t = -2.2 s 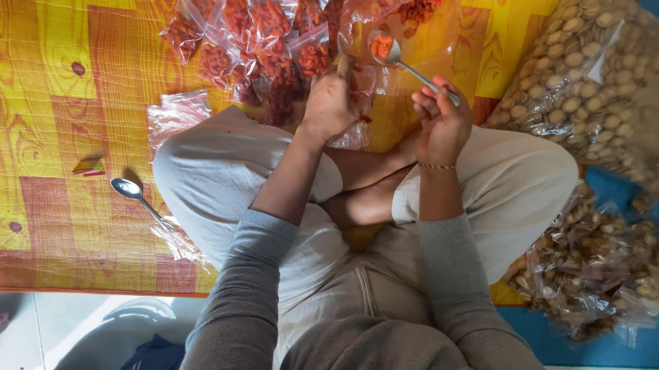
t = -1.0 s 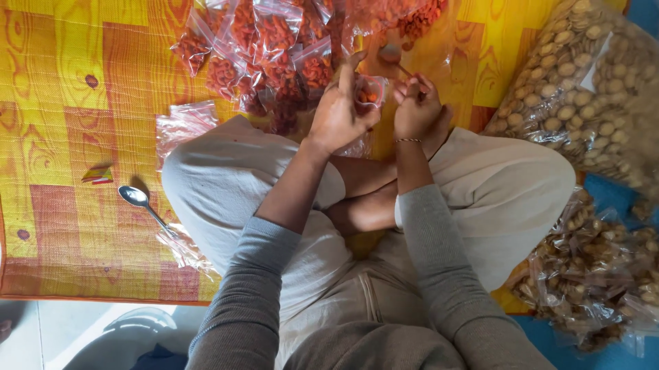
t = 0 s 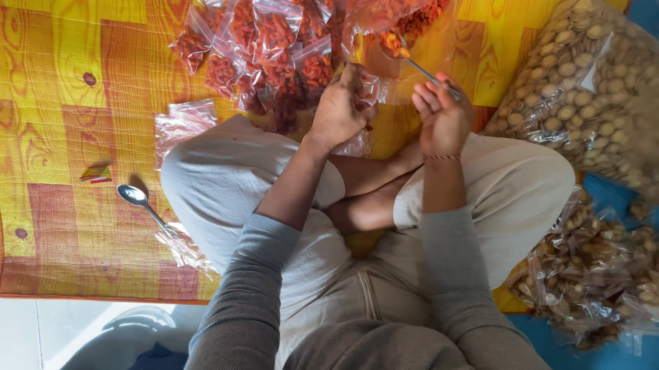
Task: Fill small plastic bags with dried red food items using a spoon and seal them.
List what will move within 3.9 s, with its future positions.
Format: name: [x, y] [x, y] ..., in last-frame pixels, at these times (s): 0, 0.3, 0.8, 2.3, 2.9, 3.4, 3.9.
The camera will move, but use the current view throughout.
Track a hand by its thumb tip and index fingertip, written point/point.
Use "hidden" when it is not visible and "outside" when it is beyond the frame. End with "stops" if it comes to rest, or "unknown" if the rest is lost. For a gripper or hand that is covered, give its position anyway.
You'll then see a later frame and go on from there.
metal spoon: [416, 64] [428, 95] [412, 112] [389, 43] [396, 58] [406, 64] [408, 106]
right hand: [440, 86]/[440, 76] [469, 106]/[459, 97] [437, 116]/[428, 111] [399, 53]/[400, 45] [406, 67]/[408, 61] [423, 82]/[423, 72] [434, 128]/[423, 116]

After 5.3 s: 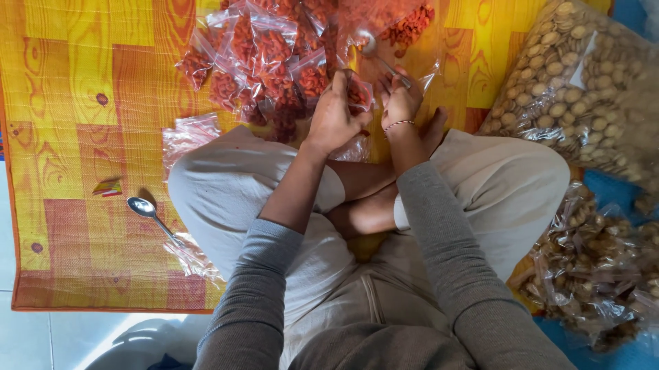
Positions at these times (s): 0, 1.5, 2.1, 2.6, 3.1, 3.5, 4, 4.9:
metal spoon: [383, 63] [376, 51] stops
small clear zip bag: [359, 95] [368, 86] [406, 91] [395, 70] [395, 81] [395, 92] stops
left hand: [365, 113]/[353, 83] [396, 111]/[375, 81] [418, 103]/[406, 71] [403, 96]/[403, 79] [403, 96]/[403, 71] [402, 98]/[404, 76] [402, 96]/[403, 90] [399, 85]/[405, 73]
right hand: [397, 75]/[396, 68] [385, 79]/[403, 61] [411, 101]/[411, 103] [426, 65]/[421, 66] [413, 70]/[412, 69] [407, 77]/[403, 74] [404, 85]/[404, 77] [405, 80]/[414, 81]

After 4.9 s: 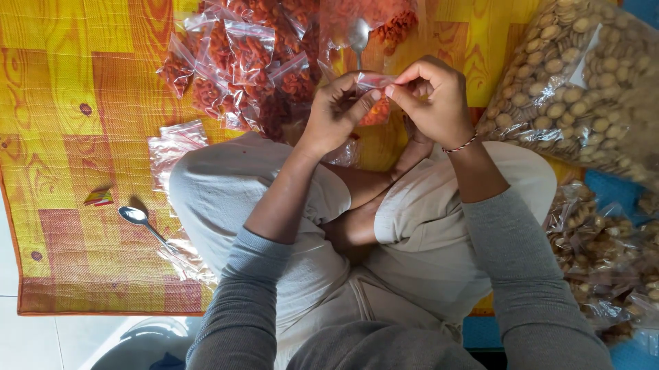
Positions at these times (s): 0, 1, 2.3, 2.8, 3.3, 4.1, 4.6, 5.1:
small clear zip bag: [375, 101] [375, 109] [375, 113] [374, 111] [371, 106] [353, 90] hidden hidden
left hand: [379, 94]/[386, 80] [375, 94]/[377, 93] [373, 93]/[376, 93] [370, 90]/[371, 92] [362, 84]/[363, 84] [339, 67]/[339, 68] [226, 37]/[210, 25] [238, 35]/[230, 27]
right hand: [389, 86]/[397, 87] [385, 90]/[385, 88] [388, 88]/[385, 91] [390, 87]/[390, 89] [399, 79]/[402, 85] [359, 60]/[360, 63] unknown

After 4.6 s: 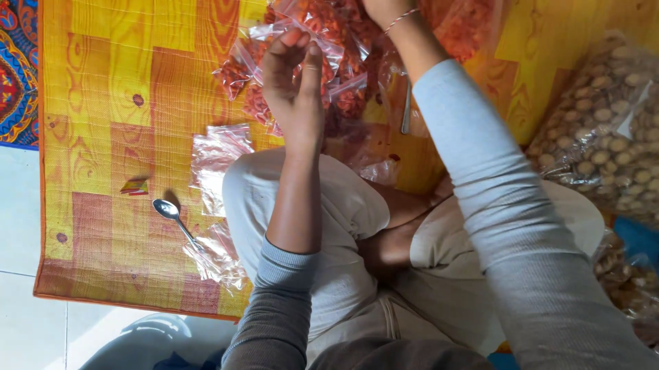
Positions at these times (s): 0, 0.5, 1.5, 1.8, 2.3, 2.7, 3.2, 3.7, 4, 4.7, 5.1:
small clear zip bag: hidden hidden [402, 150] [396, 150] [419, 124] [415, 106] [405, 98] [405, 103] [411, 115] [411, 133] [412, 134]
left hand: [313, 50]/[298, 37] [323, 50]/[316, 42] [400, 153]/[403, 143] [375, 150]/[376, 147] [418, 134]/[417, 130] [418, 114]/[410, 120] [421, 122]/[412, 107] [426, 121]/[419, 115] [430, 129]/[398, 87] [419, 147]/[419, 116] [413, 149]/[414, 121]

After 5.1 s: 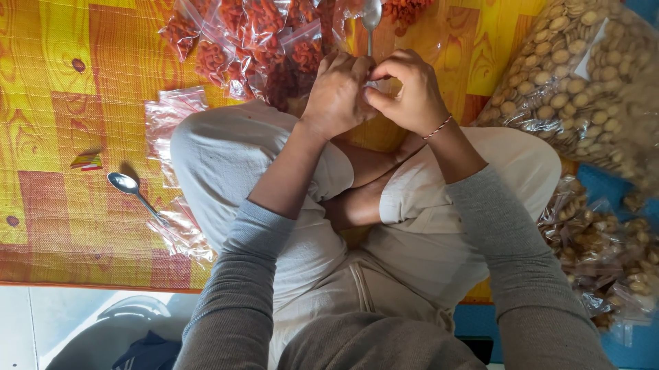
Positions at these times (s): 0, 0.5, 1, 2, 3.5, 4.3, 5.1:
metal spoon: [371, 35] [372, 35] [375, 56] [395, 46] [397, 69] [391, 45] [411, 67]
small clear zip bag: [369, 87] [343, 67] [349, 67] [354, 73] [360, 68] [342, 54] [349, 66]
left hand: [372, 105]/[369, 73] [358, 82]/[340, 61] [359, 85]/[345, 55] [356, 88]/[349, 62] [369, 81]/[358, 49] [357, 69]/[334, 36] [358, 78]/[339, 44]
right hand: [371, 88]/[374, 80] [368, 77]/[381, 69] [372, 64]/[374, 64] [396, 61]/[393, 49] [422, 70]/[415, 64] [400, 62]/[401, 53] [437, 85]/[434, 78]

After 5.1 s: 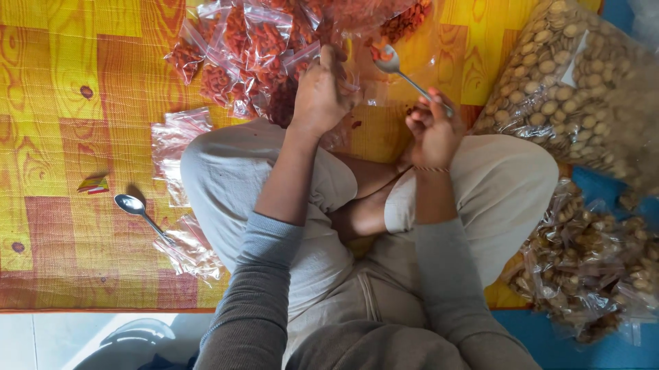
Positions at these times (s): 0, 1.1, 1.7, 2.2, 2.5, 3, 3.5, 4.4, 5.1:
metal spoon: [410, 81] [395, 71] [393, 56] [417, 93] [409, 106] [394, 80] [376, 56] [412, 94] [385, 104]
small clear zip bag: [350, 82] [343, 80] [352, 86] [354, 92] [363, 96] [354, 91] [352, 87] [352, 92] [353, 93]
left hand: [359, 93]/[341, 62] [351, 92]/[334, 60] [351, 96]/[344, 63] [362, 100]/[348, 70] [361, 109]/[354, 76] [357, 97]/[345, 67] [358, 99]/[346, 67] stops
right hand: [435, 97]/[431, 90] [408, 77]/[405, 74] [405, 67]/[405, 61] [449, 103]/[442, 99] [437, 114]/[429, 108] [416, 87]/[410, 83] [385, 61]/[382, 53] [448, 105]/[436, 98] [411, 124]/[398, 111]

